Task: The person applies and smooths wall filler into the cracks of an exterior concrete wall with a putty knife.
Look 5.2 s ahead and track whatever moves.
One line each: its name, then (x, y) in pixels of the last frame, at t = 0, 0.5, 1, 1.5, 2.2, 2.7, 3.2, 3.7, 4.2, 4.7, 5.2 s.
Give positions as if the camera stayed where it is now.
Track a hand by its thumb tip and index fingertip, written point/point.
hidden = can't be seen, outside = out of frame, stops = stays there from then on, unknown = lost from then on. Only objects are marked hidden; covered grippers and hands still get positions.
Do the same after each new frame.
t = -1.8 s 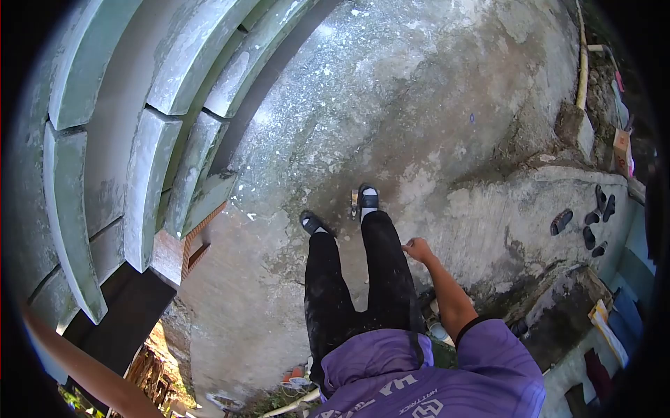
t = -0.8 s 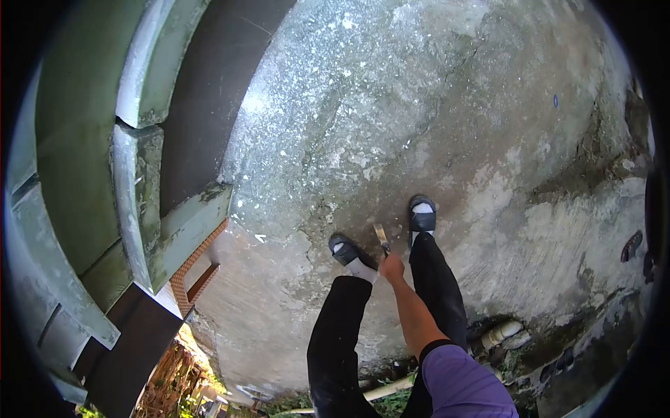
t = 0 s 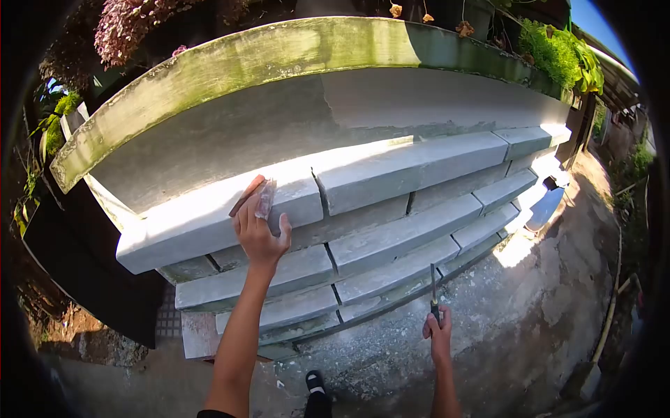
putty knife with black and yellow handle: (434, 299) (333, 179) (324, 165) (344, 168) (417, 154) (403, 120) (402, 108) (398, 99) (449, 144) (413, 123) (426, 138)
left hand: (280, 215)/(265, 192) (288, 219)/(270, 191) (291, 227)/(270, 197) (285, 222)/(269, 194) (284, 217)/(265, 194) (282, 213)/(267, 190) (281, 219)/(265, 194) (281, 223)/(266, 195) (279, 222)/(265, 194) (286, 217)/(271, 190) (282, 214)/(263, 193)
right hand: (430, 316)/(432, 312) (299, 180)/(323, 150) (295, 150)/(323, 139) (309, 167)/(337, 143) (416, 121)/(423, 118) (393, 84)/(400, 101) (399, 76)/(404, 98) (389, 65)/(396, 89) (488, 113)/(470, 121) (447, 87)/(440, 91) (433, 110)/(442, 112)

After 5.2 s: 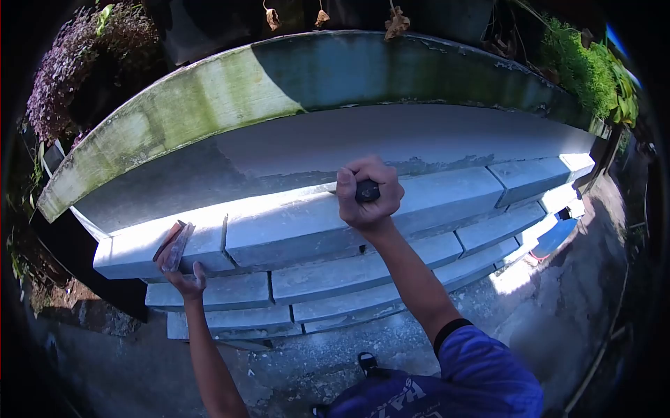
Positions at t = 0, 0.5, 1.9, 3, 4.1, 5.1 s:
putty knife with black and yellow handle: (359, 190) (410, 269) (509, 269) (533, 242) (468, 175) (451, 181)
folded reddish sandpaper: (174, 245) (174, 245) hidden outside (412, 393) (417, 405)
left hand: (197, 260)/(179, 241) (184, 257)/(176, 240) (390, 329)/(390, 329) (388, 410)/(386, 404) (414, 395)/(407, 392) (418, 409)/(414, 406)
right hand: (337, 172)/(354, 174) (416, 297)/(425, 287) (510, 283)/(506, 282) (537, 254)/(541, 239) (475, 180)/(476, 171) (464, 187)/(464, 178)

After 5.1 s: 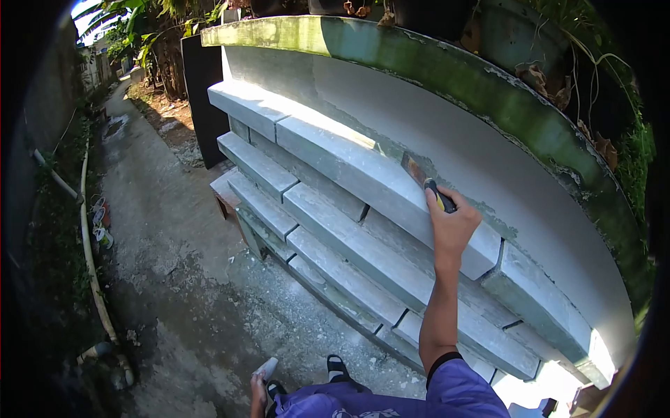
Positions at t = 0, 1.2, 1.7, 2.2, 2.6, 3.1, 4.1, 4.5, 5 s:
putty knife with black and yellow handle: (428, 183) (471, 210) (450, 194) (433, 182) (425, 175) (413, 172) (409, 171) (415, 175) (415, 170)
folded reddish sandpaper: (266, 370) (278, 362) (286, 365) (292, 370) (291, 358) (250, 324) (260, 296) (267, 230) (299, 154)
left hand: (261, 372)/(264, 369) (274, 361)/(277, 357) (282, 365)/(283, 361) (289, 366)/(289, 362) (286, 356)/(286, 353) (247, 324)/(250, 321) (257, 291)/(260, 289) (270, 244)/(266, 234) (310, 184)/(304, 148)
right hand: (438, 199)/(447, 195) (466, 210)/(474, 210) (451, 204)/(459, 202) (438, 193)/(441, 183) (427, 182)/(432, 176) (416, 179)/(425, 176) (408, 177)/(418, 176) (417, 187)/(427, 185) (419, 180)/(430, 179)

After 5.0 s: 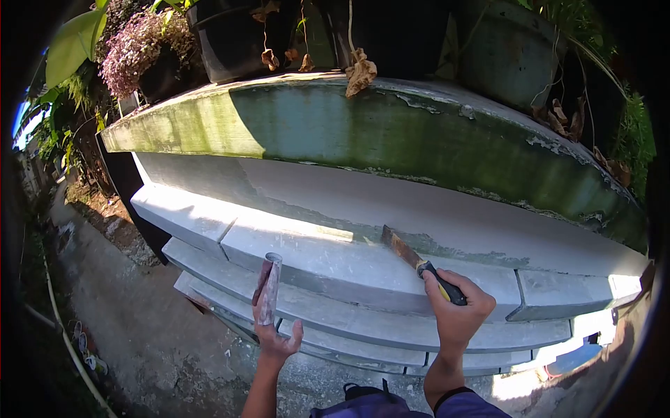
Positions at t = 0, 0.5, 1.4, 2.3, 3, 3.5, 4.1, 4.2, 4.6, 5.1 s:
putty knife with black and yellow handle: (423, 266) (420, 266) (383, 264) (381, 397) (473, 402) (545, 261) (538, 260) (551, 274) (563, 265) (541, 260)
folded reddish sandpaper: (268, 288) (281, 263) stops
left hand: (298, 317)/(272, 280) (298, 290)/(287, 263) (298, 286)/(287, 263) (298, 284)/(285, 263) (301, 284)/(282, 264) (302, 281)/(283, 261) stops
right hand: (432, 278)/(444, 271) (426, 277)/(437, 273) (394, 275)/(407, 271) (390, 405)/(387, 405) (467, 406)/(477, 396) (534, 250)/(553, 247) (541, 242)/(555, 246) (546, 247)/(559, 253) (558, 238)/(570, 245) (535, 235)/(543, 245)

